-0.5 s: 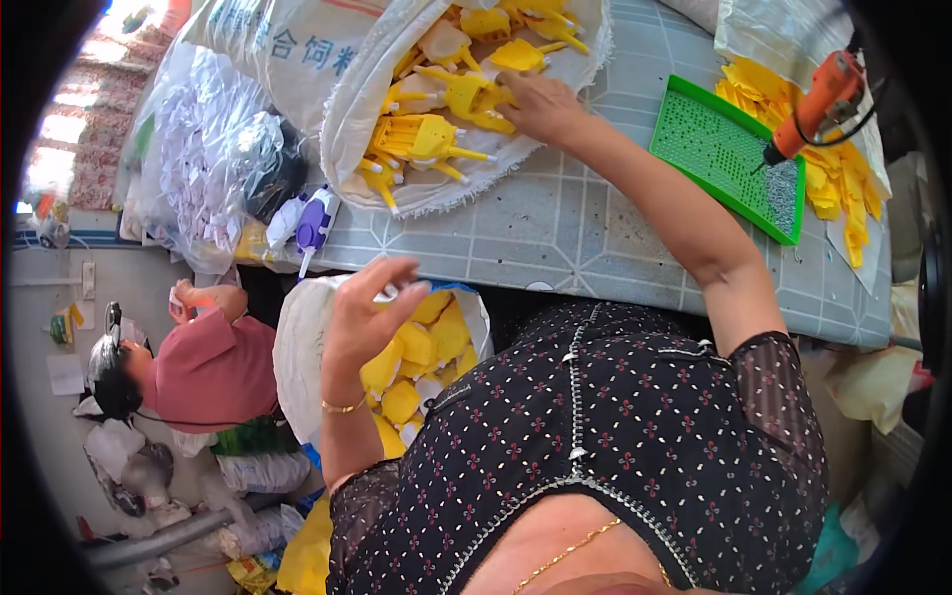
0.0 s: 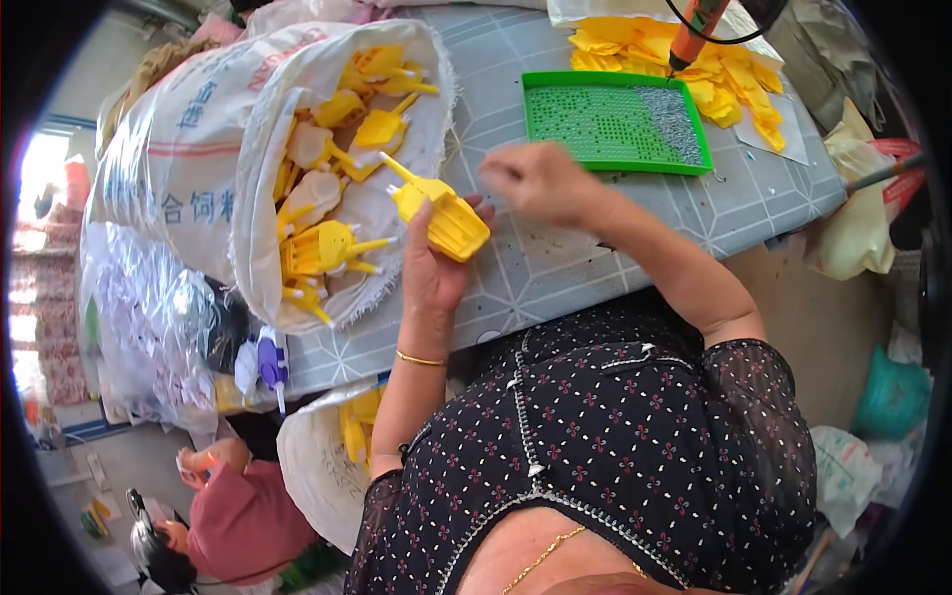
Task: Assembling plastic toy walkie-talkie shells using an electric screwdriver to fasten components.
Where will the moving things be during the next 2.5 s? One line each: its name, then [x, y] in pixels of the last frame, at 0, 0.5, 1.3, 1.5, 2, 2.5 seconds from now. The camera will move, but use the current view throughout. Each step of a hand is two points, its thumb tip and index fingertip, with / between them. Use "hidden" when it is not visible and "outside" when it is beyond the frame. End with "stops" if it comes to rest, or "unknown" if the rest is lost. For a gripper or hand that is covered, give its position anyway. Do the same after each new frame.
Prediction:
yellow toy walkie-talkie shell with antenna: [445, 217] [469, 223] [470, 220] [474, 218] [510, 175] [511, 190]
flat yellow plastic cover: hidden hidden [550, 50] [551, 55] [544, 155] [548, 179]
left hand: [414, 203]/[442, 189] [457, 212]/[483, 203] [456, 210]/[486, 203] [465, 204]/[490, 198] [489, 149]/[518, 142] [504, 179]/[520, 159]
right hand: [495, 174]/[485, 164] [602, 42]/[603, 27] [540, 56]/[562, 37] [545, 62]/[559, 49] [561, 138]/[551, 132] [581, 201]/[573, 163]

